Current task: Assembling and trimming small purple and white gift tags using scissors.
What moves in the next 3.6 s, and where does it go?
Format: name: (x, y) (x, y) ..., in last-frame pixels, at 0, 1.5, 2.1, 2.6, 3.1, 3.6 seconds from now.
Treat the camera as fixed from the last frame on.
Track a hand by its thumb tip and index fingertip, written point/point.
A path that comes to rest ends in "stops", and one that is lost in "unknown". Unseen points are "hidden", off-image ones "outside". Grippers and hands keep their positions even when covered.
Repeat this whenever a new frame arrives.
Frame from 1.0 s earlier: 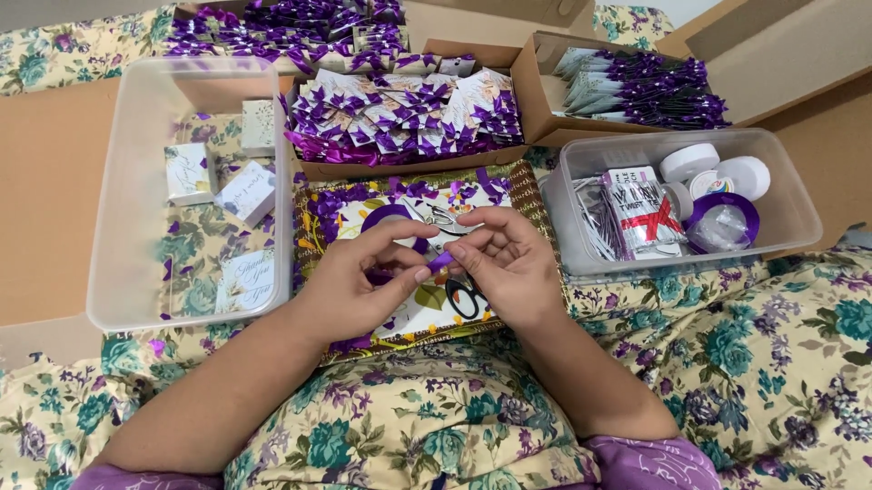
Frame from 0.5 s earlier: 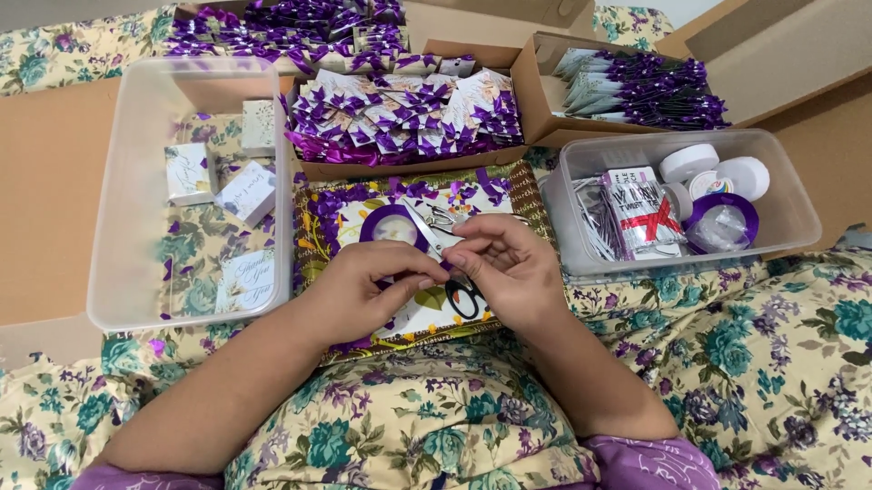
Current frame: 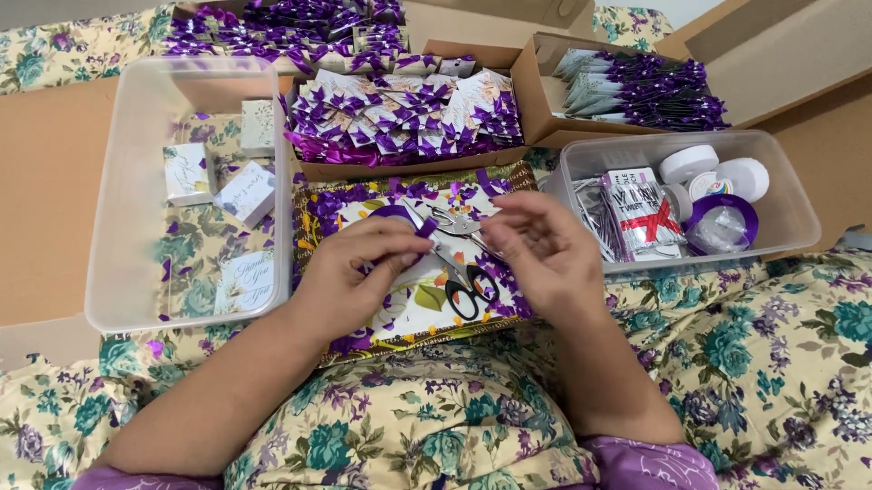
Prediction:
short purple ribbon piece: (425, 230) (388, 206) (427, 249) (430, 262) (434, 270) (438, 275)
black-handled scissors: (455, 271) (479, 269) (462, 289) (461, 292) (457, 298) (454, 303)
left hand: (409, 258)/(429, 250) (384, 240)/(395, 208) (413, 284)/(430, 261) (415, 291)/(432, 268) (416, 301)/(438, 273) (416, 308)/(440, 280)
right hand: (493, 228)/(496, 200) (478, 321)/(470, 260) (481, 347)/(459, 288) (486, 358)/(454, 289) (485, 361)/(455, 296) (469, 371)/(447, 298)

